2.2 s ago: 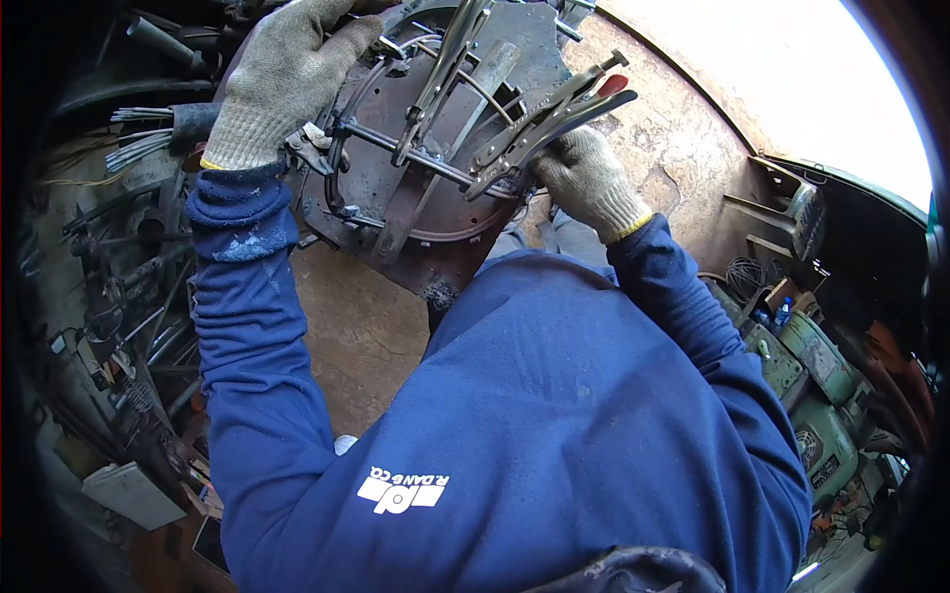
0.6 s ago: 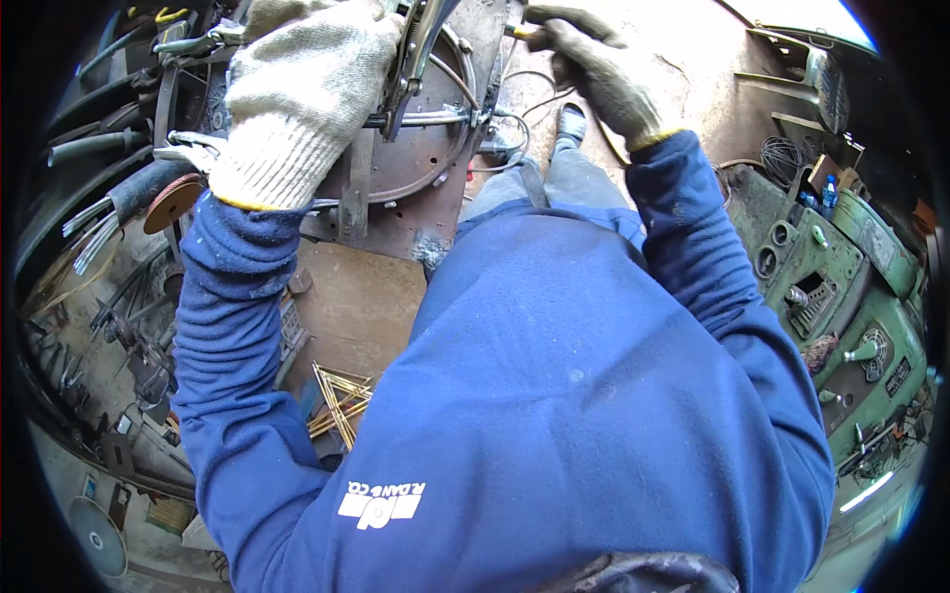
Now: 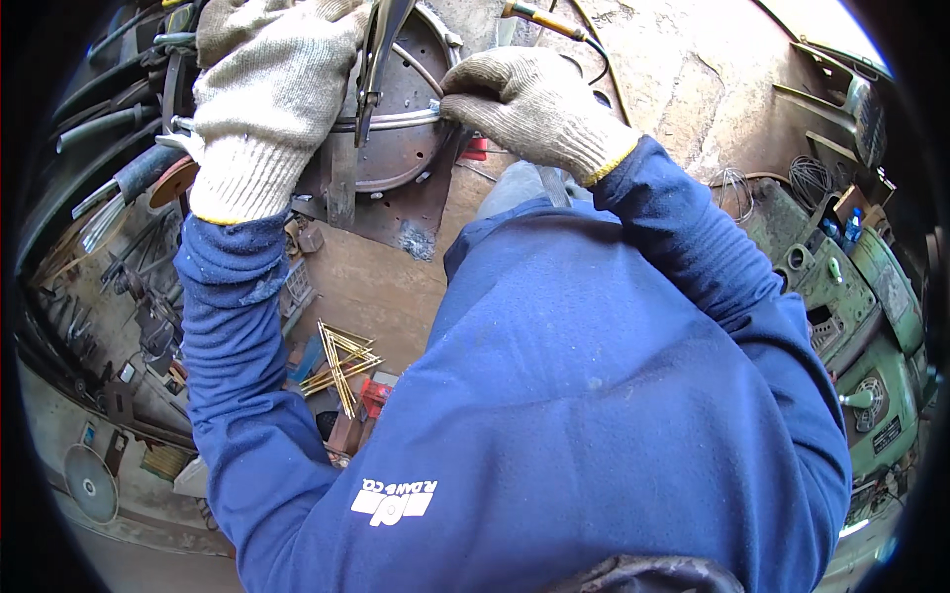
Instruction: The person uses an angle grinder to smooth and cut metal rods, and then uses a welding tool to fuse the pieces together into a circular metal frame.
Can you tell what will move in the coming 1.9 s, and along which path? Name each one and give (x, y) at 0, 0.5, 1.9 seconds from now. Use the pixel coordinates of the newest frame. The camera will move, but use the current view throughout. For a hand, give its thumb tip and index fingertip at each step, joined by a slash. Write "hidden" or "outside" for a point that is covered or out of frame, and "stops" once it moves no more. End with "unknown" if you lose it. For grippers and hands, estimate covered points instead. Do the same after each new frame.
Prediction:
left hand: (327, 41)/(362, 6) (283, 77)/(295, 55) (378, 71)/(383, 56)
right hand: (450, 109)/(452, 87) (505, 65)/(483, 58) (482, 123)/(486, 107)

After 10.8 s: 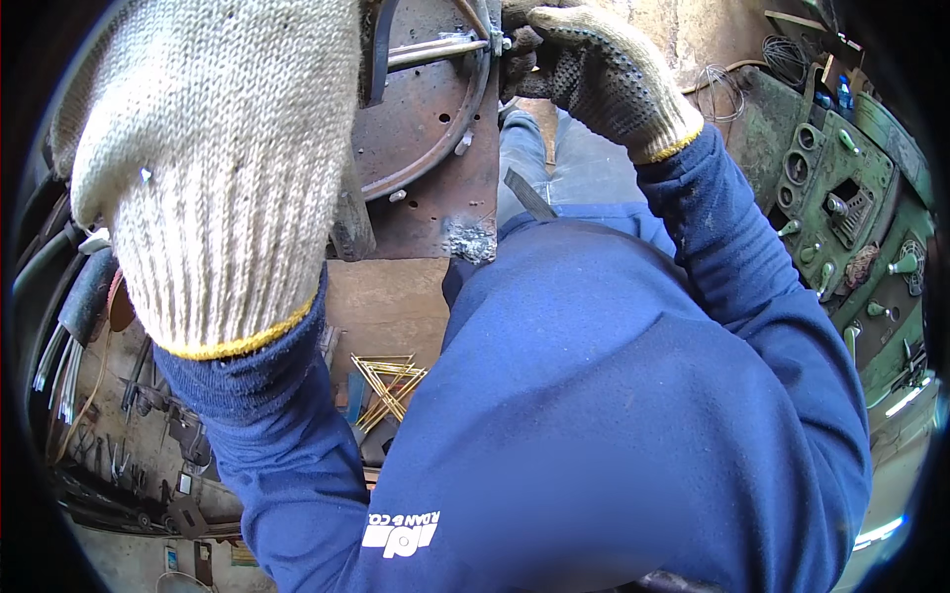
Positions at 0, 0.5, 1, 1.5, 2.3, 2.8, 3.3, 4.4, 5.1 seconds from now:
right hand: (545, 15)/(505, 16) (567, 14)/(519, 8) (626, 30)/(583, 21) (616, 9)/(594, 10) unknown

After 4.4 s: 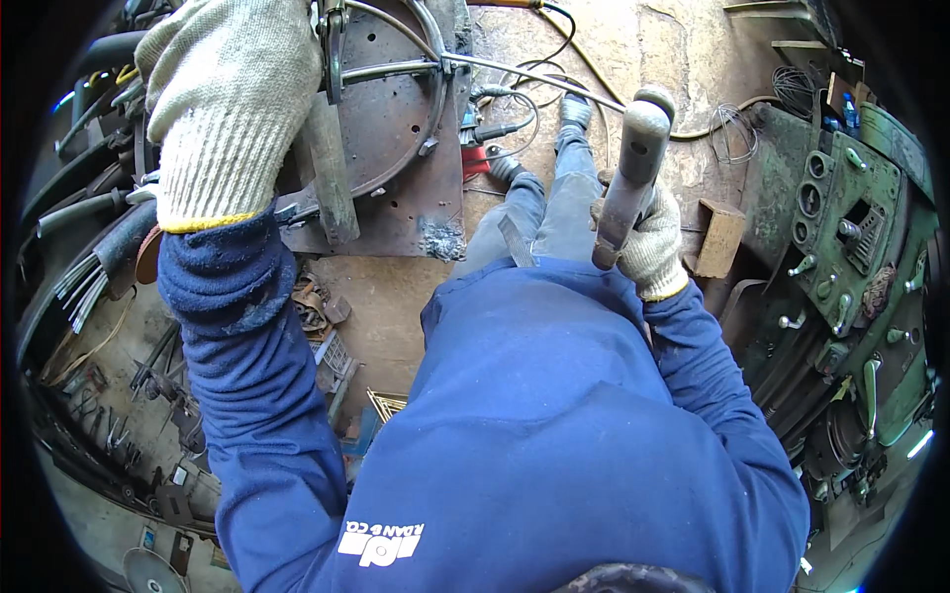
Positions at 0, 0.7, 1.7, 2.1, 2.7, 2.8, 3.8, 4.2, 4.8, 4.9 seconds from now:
left hand: (282, 28)/outside (284, 27)/outside (287, 30)/(287, 3) (288, 21)/outside (290, 24)/(298, 2) (289, 24)/(297, 0) (245, 74)/(243, 36) (293, 18)/outside (284, 25)/outside (285, 25)/outside

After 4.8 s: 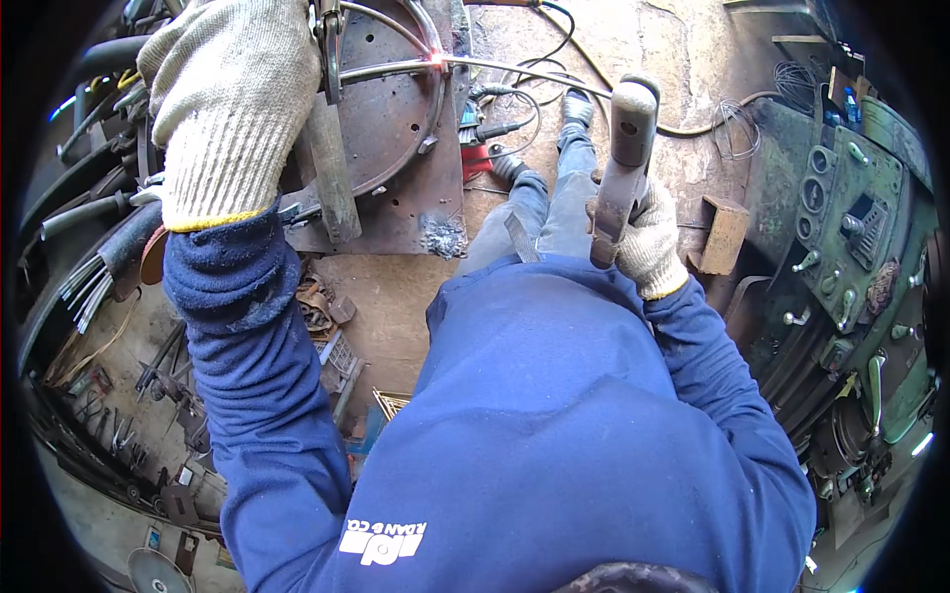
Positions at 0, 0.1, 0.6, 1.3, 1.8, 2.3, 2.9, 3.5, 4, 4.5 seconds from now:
welding electrode holder with rod: (625, 163) (625, 163) (623, 163) (621, 164) (686, 160) (783, 140) (828, 38) hidden hidden hidden
left hand: (284, 27)/outside (285, 27)/(296, 1) (285, 28)/(294, 1) (274, 25)/outside (278, 18)/outside (299, 16)/(308, 2) (269, 47)/(285, 18) (297, 57)/(282, 27) (307, 36)/(284, 31) (320, 42)/(308, 86)
right hand: (585, 204)/(596, 174) (584, 204)/(596, 173) (583, 206)/(594, 172) (584, 205)/(596, 171) (622, 191)/(635, 172) (727, 151)/(736, 131) (803, 44)/(795, 29) unknown

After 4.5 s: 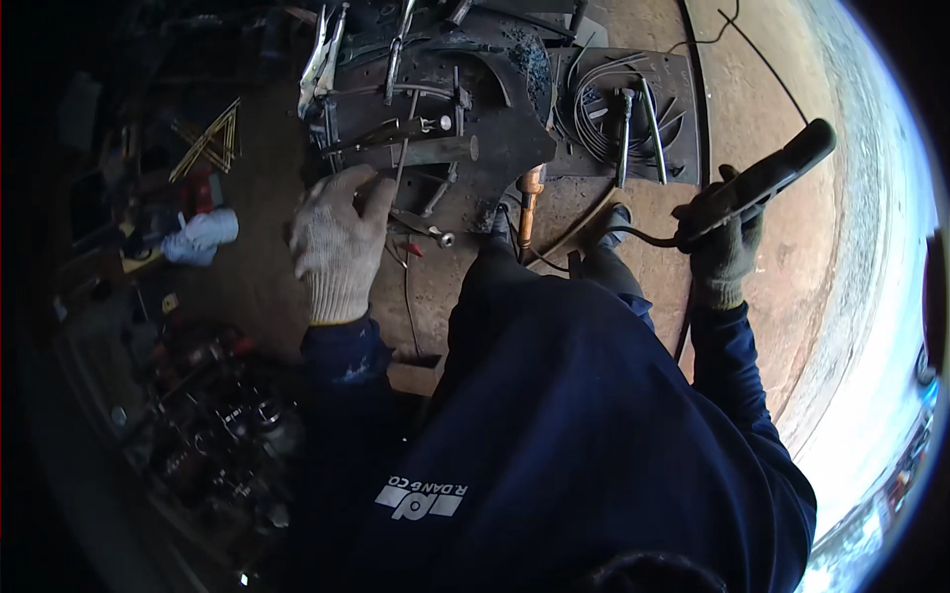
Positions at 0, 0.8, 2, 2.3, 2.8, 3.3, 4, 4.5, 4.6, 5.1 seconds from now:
welding electrode holder with rod: (757, 181) (703, 141) (605, 131) (591, 136) (576, 142) (574, 141) (583, 130) (587, 135) (587, 134) (579, 138)
left hand: (388, 183)/(369, 173) (407, 163)/(336, 166) (392, 184)/(355, 159) (394, 172)/(356, 151) (411, 164)/(336, 134) (413, 164)/(335, 135) (409, 174)/(383, 147) (409, 163)/(353, 128) (413, 169)/(352, 132) (408, 159)/(358, 136)
right hand: (728, 204)/(727, 171) (680, 189)/(674, 170) (611, 185)/(596, 149) (593, 190)/(578, 155) (577, 191)/(568, 168) (574, 192)/(566, 165) (587, 173)/(569, 163) (580, 192)/(572, 165) stops

